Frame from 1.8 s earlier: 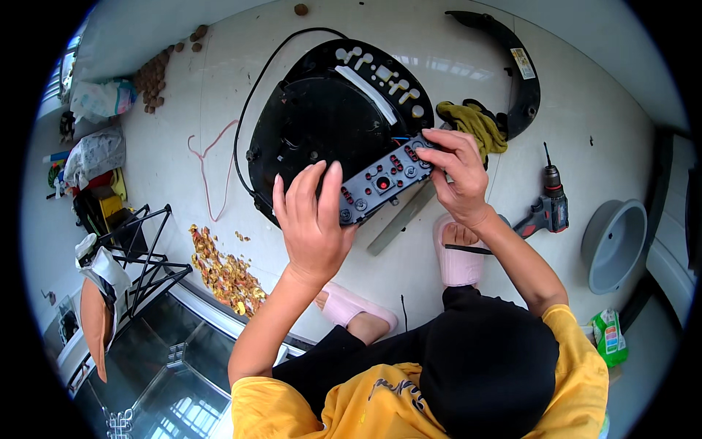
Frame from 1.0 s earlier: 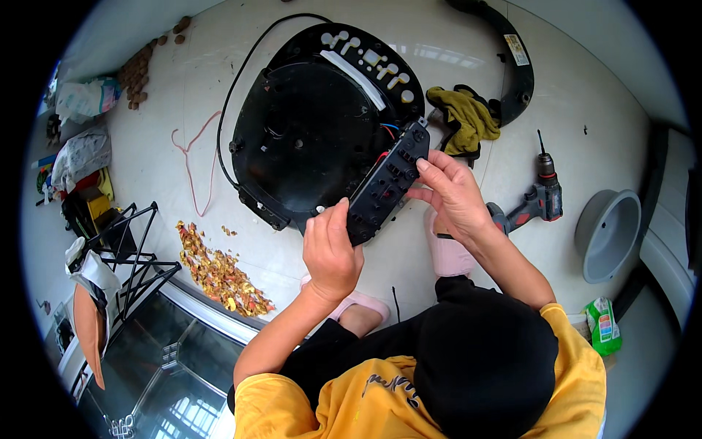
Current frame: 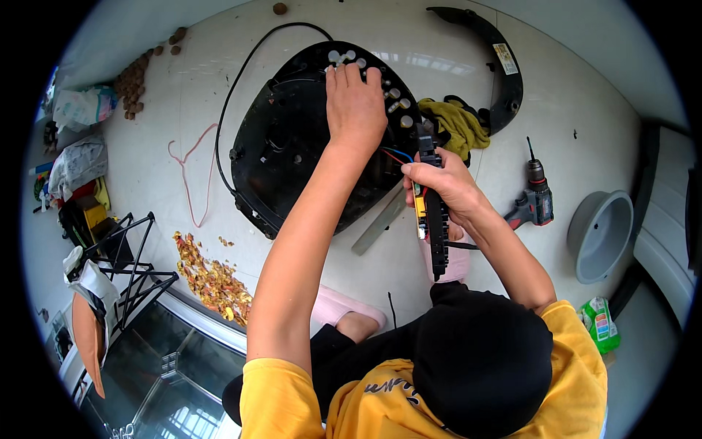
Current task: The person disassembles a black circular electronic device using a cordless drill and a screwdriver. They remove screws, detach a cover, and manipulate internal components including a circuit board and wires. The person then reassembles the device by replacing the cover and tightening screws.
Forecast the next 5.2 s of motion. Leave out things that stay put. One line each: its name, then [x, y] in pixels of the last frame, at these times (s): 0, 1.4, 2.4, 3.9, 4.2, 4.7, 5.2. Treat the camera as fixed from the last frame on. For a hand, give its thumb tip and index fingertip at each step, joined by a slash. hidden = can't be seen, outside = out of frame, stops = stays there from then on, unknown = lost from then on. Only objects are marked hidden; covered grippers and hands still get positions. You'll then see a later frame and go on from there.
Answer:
black round electric grill: [310, 137] [311, 144] [316, 160] [276, 209] [298, 191] [328, 160] [307, 150]
control panel with circuit board: [432, 203] [404, 199] [403, 213] stops
left hand: [373, 90]/[368, 76] [369, 76]/[365, 69] [348, 42]/[339, 81] [197, 181]/[222, 196] [324, 83]/[339, 116] [345, 104]/[350, 87] [380, 150]/[377, 120]
right hand: [401, 168]/[410, 167] [415, 188]/[413, 182] [398, 114]/[403, 113] [278, 250]/[295, 229] [357, 153]/[372, 150] [411, 108]/[422, 120] [416, 105]/[423, 111]

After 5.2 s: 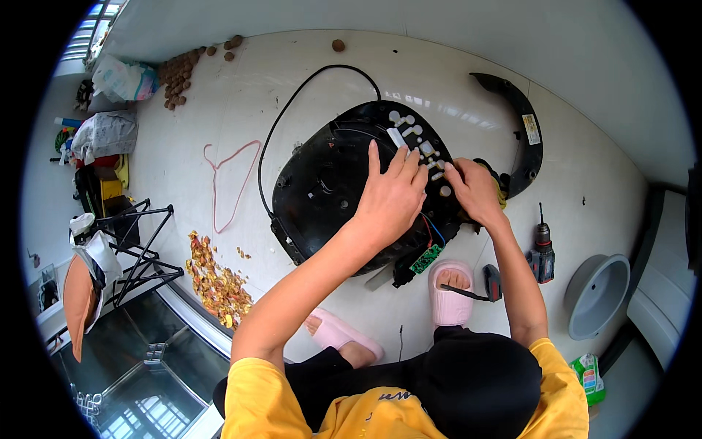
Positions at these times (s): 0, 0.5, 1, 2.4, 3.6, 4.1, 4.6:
black round electric grill: [349, 184] [354, 201] stops
pink wire hanger: [229, 181] [229, 181] [229, 181] [159, 189] [113, 259] [71, 253] [78, 245]
left hand: [417, 200]/[420, 173] [281, 347]/[265, 323] [271, 337]/[265, 350] [182, 357]/[176, 341] [89, 273]/[91, 281] [62, 220]/[62, 221] [72, 182]/[73, 181]
right hand: [453, 165]/[456, 169] [447, 181]/[449, 209] [377, 295]/[373, 293] [128, 216]/[135, 226] [90, 144]/[99, 145] [94, 165]/[98, 168] [129, 179]/[131, 185]

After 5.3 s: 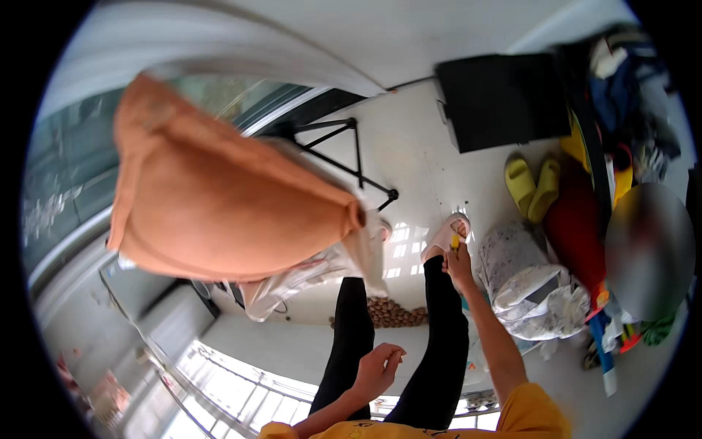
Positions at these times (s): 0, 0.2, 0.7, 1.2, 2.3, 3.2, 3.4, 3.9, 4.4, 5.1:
yellow and green screwdriver: [455, 240] [437, 305] [281, 361] [235, 323] [190, 267] [230, 254] [230, 255] [242, 271] [222, 274] [228, 276]
left hand: [399, 353]/[401, 351] [379, 363]/[380, 368] [271, 354]/[282, 356] [285, 372]/[291, 368] [259, 332]/[263, 325] [283, 302]/[279, 289] [277, 309]/[274, 294] [265, 313]/[272, 303] [256, 317]/[261, 314] [240, 310]/[243, 309]
right hand: [449, 246]/[453, 241] [439, 304]/[439, 310] [300, 360]/[306, 365] [243, 324]/[247, 327] [192, 272]/[192, 267] [230, 258]/[235, 257] [230, 258]/[234, 258] [243, 271]/[246, 270] [220, 273]/[220, 270] [227, 275]/[226, 270]

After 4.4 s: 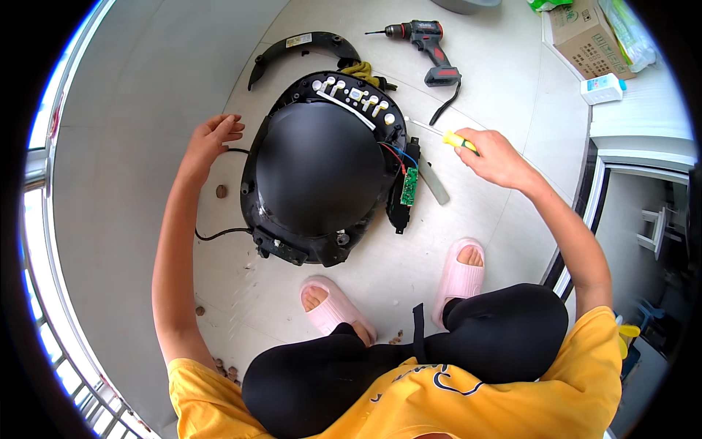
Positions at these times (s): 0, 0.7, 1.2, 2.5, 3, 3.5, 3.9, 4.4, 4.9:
black round electric grill: [318, 170] [318, 170] [325, 171] [317, 177] [319, 172] [280, 229] [266, 252] [264, 245] [306, 175]
yellow and green screwdriver: [450, 138] [424, 125] [416, 141] [406, 142] [455, 117] [385, 156] [362, 172] [339, 185] [405, 112]
left hand: [232, 117]/[238, 117] [288, 66]/[291, 63] [361, 88]/[369, 88] [363, 101]/[363, 101] [350, 94]/[337, 106] [238, 224]/[281, 192] [244, 251]/[253, 238] [247, 227]/[261, 212] [327, 98]/[341, 89]
right hand: [458, 151]/[462, 145] [428, 132]/[440, 145] [421, 151]/[432, 153] [406, 152]/[420, 152] [457, 128]/[457, 139] [400, 167]/[400, 158] [377, 180]/[381, 174] [348, 193]/[354, 198] [403, 121]/[397, 130]

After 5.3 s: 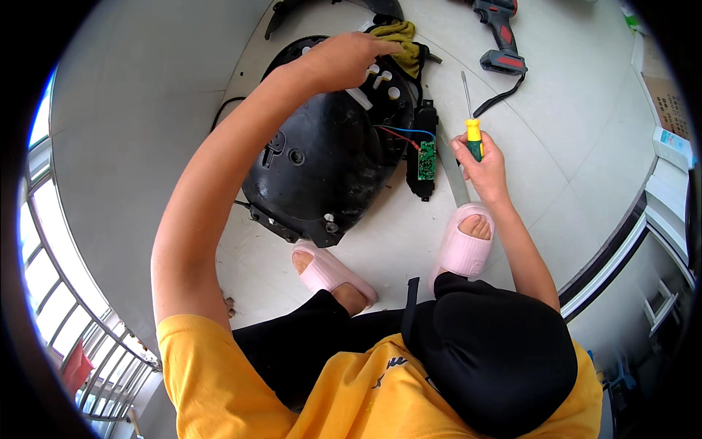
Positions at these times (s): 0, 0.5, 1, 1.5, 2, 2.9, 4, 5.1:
black round electric grill: [327, 145] [317, 146] [317, 146] [317, 148] [312, 155] stops
yellow and green screwdriver: [473, 128] [443, 164] [417, 175] [404, 158] [391, 161] [285, 77] outside [403, 60]
left hand: [365, 58]/[391, 47] [205, 180]/[206, 161] [261, 229]/[270, 221] [265, 223]/[280, 215] [268, 220]/[281, 213] [259, 221]/[273, 210] [277, 231]/[297, 220] [245, 208]/[263, 204]
right hand: [456, 141]/[460, 142] [450, 181]/[451, 166] [430, 190]/[431, 168] [421, 170]/[418, 149] [405, 172]/[400, 147] [282, 80]/[294, 58] [339, 2]/[363, 14] [409, 73]/[443, 62]

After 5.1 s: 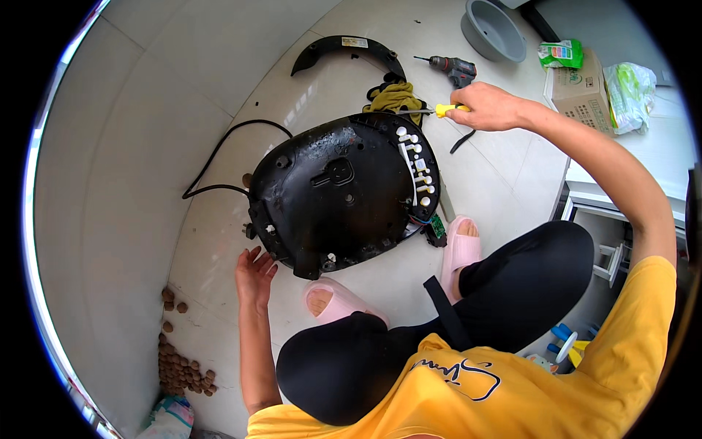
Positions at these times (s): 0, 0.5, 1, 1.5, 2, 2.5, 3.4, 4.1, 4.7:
yellow and green screwdriver: [441, 111] [420, 124] [410, 129] [410, 126] [389, 105] [391, 104] [378, 143] [352, 156] [336, 164]
left hand: [242, 251]/[259, 248] [251, 296]/[270, 293] [332, 316]/[351, 314] [294, 318]/[301, 301] [284, 308]/[294, 293] [276, 301]/[285, 282] [268, 293]/[275, 289] [261, 265]/[267, 256] [258, 247]/[280, 246]
right hand: [449, 119]/[462, 114] [432, 128]/[442, 122] [426, 128]/[427, 125] [422, 128]/[424, 122] [401, 107]/[406, 101] [401, 102]/[401, 98] [394, 138]/[391, 127] [365, 151]/[366, 138] [346, 160]/[350, 145]

